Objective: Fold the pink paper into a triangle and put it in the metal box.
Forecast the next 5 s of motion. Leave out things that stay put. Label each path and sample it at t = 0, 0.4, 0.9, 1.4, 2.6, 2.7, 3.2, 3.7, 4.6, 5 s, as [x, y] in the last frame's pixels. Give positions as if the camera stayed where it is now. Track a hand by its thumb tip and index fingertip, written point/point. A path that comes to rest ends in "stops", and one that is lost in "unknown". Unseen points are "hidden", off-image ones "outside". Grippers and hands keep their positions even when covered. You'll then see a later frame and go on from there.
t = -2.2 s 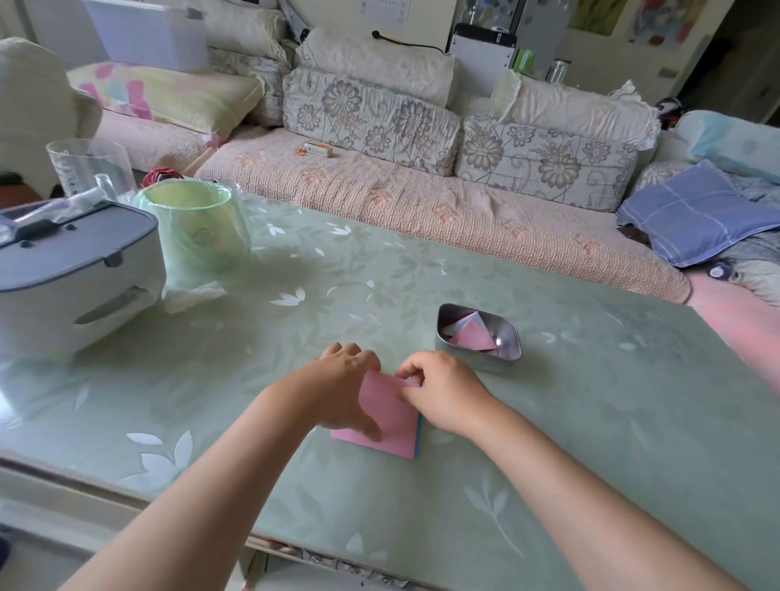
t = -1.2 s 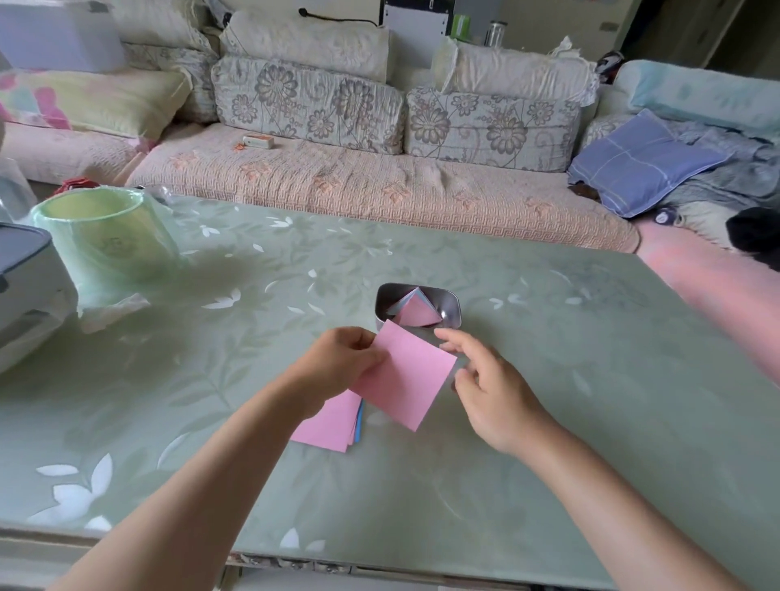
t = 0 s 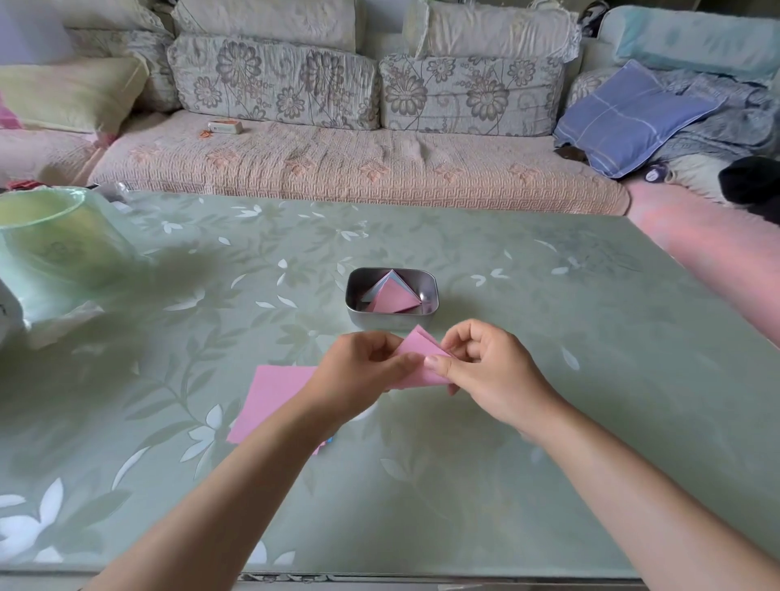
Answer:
pink paper sheet: [419, 358] [424, 368] [423, 367] [428, 370] [417, 410] [421, 412] [418, 408] [429, 410] [425, 413] [419, 418]
left hand: [416, 354]/[413, 364] [419, 352]/[416, 365] [417, 345]/[429, 343] [422, 346]/[434, 326] [427, 420]/[429, 410] [429, 423]/[435, 408] [441, 460]/[440, 403] [429, 461]/[432, 427] [427, 460]/[423, 430] [389, 454]/[383, 442]
right hand: [429, 359]/[442, 354] [432, 361]/[433, 360] [439, 356]/[418, 350] [446, 352]/[440, 366] [412, 378]/[424, 380] [417, 385]/[415, 366] [437, 392]/[408, 383] [427, 409]/[415, 394] [445, 448]/[436, 442] [445, 444]/[439, 443]

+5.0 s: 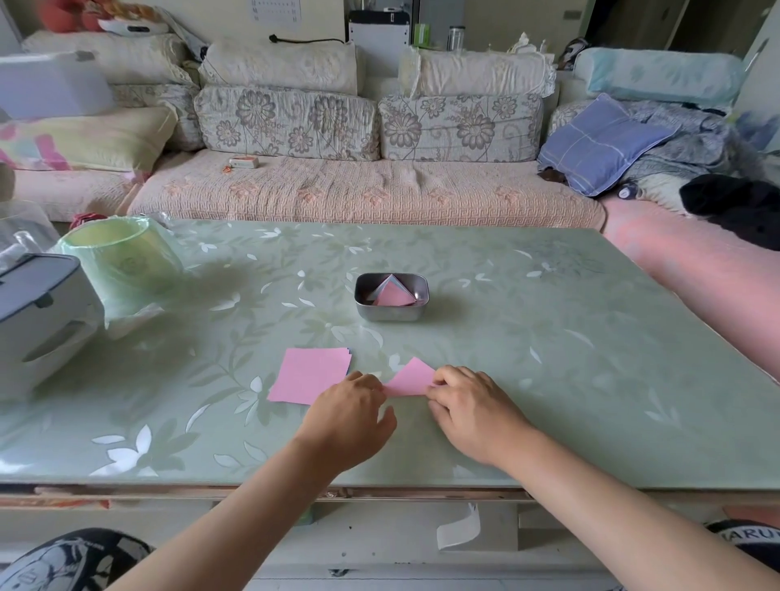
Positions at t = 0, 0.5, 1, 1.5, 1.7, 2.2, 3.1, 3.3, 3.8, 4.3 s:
pink paper sheet: [413, 379] [416, 379] [425, 375] [435, 378] [434, 379] [434, 374] [422, 359] [420, 353] [403, 340] [410, 345]
left hand: [390, 402]/[386, 399] [403, 396]/[402, 380] [434, 412]/[436, 390] [446, 412]/[449, 385] [434, 401]/[442, 377] [427, 374]/[431, 374] [421, 349]/[422, 353] [411, 343]/[414, 347] [386, 332]/[391, 333] [410, 338]/[408, 345]
right hand: [433, 396]/[429, 400] [430, 399]/[428, 401] [448, 394]/[442, 401] [473, 397]/[467, 399] [471, 394]/[466, 398] [438, 383]/[429, 374] [423, 359]/[441, 360] [442, 353]/[450, 355] [443, 338]/[447, 327] [420, 339]/[428, 347]

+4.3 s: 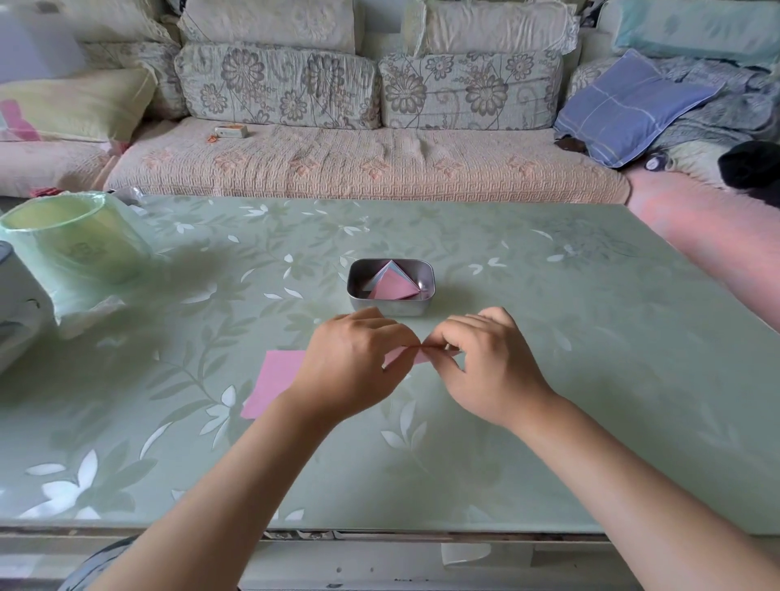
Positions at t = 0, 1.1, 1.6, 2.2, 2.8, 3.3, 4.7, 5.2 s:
pink paper sheet: [412, 355] [414, 349] [405, 341] [418, 341] [421, 349] [436, 358] [437, 391] [440, 386]
left hand: [413, 346]/[410, 354] [404, 336]/[413, 341] [401, 343]/[401, 347] [416, 351]/[431, 340] [424, 338]/[422, 344] [414, 344]/[421, 336] [407, 392]/[439, 398] [423, 411]/[444, 399]
right hand: [424, 345]/[434, 356] [435, 339]/[436, 300] [430, 356]/[426, 346] [436, 341]/[439, 349] [432, 346]/[432, 347] [444, 348]/[444, 351] [434, 382]/[435, 375] [430, 382]/[438, 368]

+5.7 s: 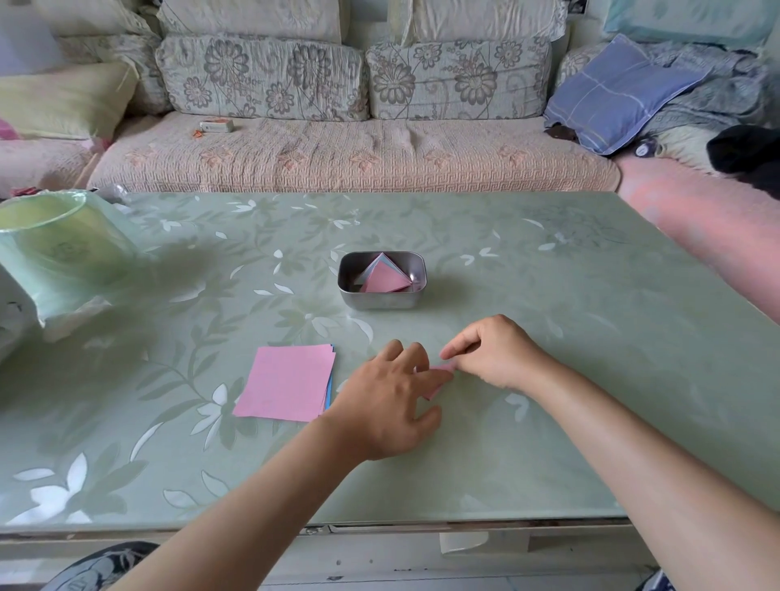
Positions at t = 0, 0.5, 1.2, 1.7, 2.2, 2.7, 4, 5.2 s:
pink paper sheet: [438, 374] [434, 383] [432, 379] [435, 373] [419, 360] [417, 370] [412, 346] [414, 345]
left hand: [442, 404]/[449, 381] [441, 398]/[453, 376] [429, 419]/[429, 405] [430, 378]/[429, 371] [414, 345]/[418, 350] [412, 348]/[418, 354] [415, 342]/[414, 344] [405, 326]/[410, 333]
right hand: [442, 365]/[442, 358] [446, 363]/[442, 357] [450, 363]/[439, 358] [425, 378]/[430, 366] [438, 347]/[439, 354] [428, 343]/[431, 350] [418, 342]/[422, 347] [428, 330]/[428, 333]

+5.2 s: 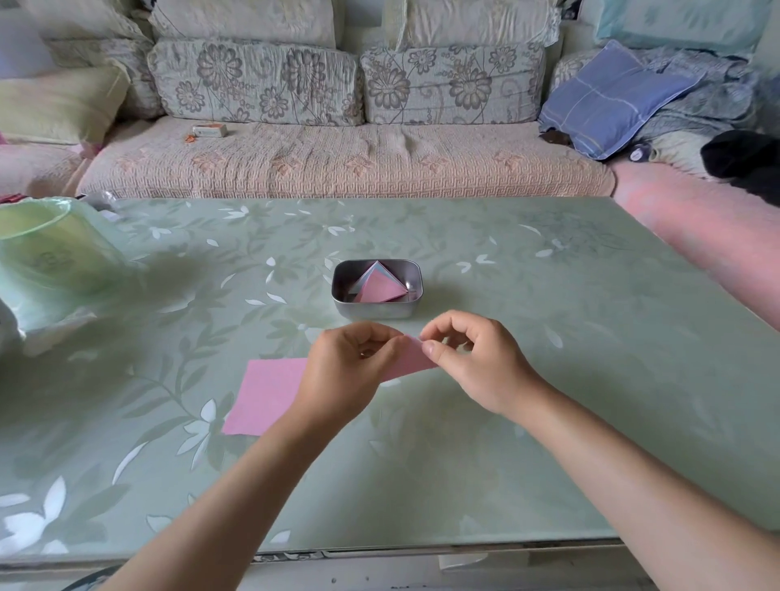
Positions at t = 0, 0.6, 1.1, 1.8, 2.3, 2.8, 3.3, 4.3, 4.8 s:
pink paper sheet: [411, 358] [420, 363] [436, 346] [377, 319] [389, 319] [385, 281] [376, 289] [374, 289] [380, 287]
left hand: [401, 339]/[406, 347] [406, 354]/[410, 361] [375, 345]/[386, 352] [364, 303]/[367, 310] [363, 314]/[364, 320] [334, 298]/[332, 284] [347, 317]/[334, 302] [324, 319]/[311, 286] [292, 429]/[276, 341]
right hand: [424, 343]/[424, 347] [430, 336]/[427, 347] [447, 319]/[446, 328] [423, 331]/[423, 342] [393, 308]/[391, 318] [395, 271]/[393, 271] [384, 294]/[378, 290] [359, 282]/[372, 265] [285, 401]/[296, 362]

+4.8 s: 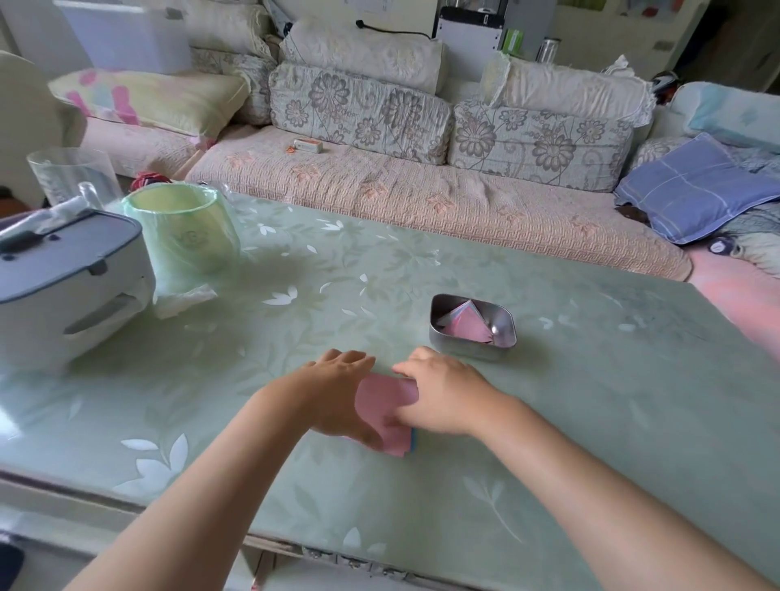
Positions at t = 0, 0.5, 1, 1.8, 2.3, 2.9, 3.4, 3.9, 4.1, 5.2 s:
pink paper sheet: [379, 409] [371, 417] [384, 404] [496, 398] [533, 402] [543, 396] [555, 398] [553, 397] [556, 393] [532, 432]
pink paper sheet: hidden hidden [381, 446] [465, 417] stops
left hand: [388, 444]/[374, 355] [374, 412]/[381, 362] [383, 348]/[384, 353] [450, 369]/[455, 377] [492, 391]/[497, 399] [508, 380]/[502, 393] [513, 375]/[531, 374] [509, 373]/[522, 367] [508, 372]/[530, 361] [499, 404]/[495, 400]
right hand: [384, 415]/[391, 380] [388, 411]/[385, 369] [400, 371]/[401, 379] [512, 428]/[491, 404] [516, 404]/[523, 413] [522, 398]/[525, 392] [522, 390]/[521, 388] [527, 384]/[511, 369] [529, 382]/[512, 365] [497, 404]/[499, 419]

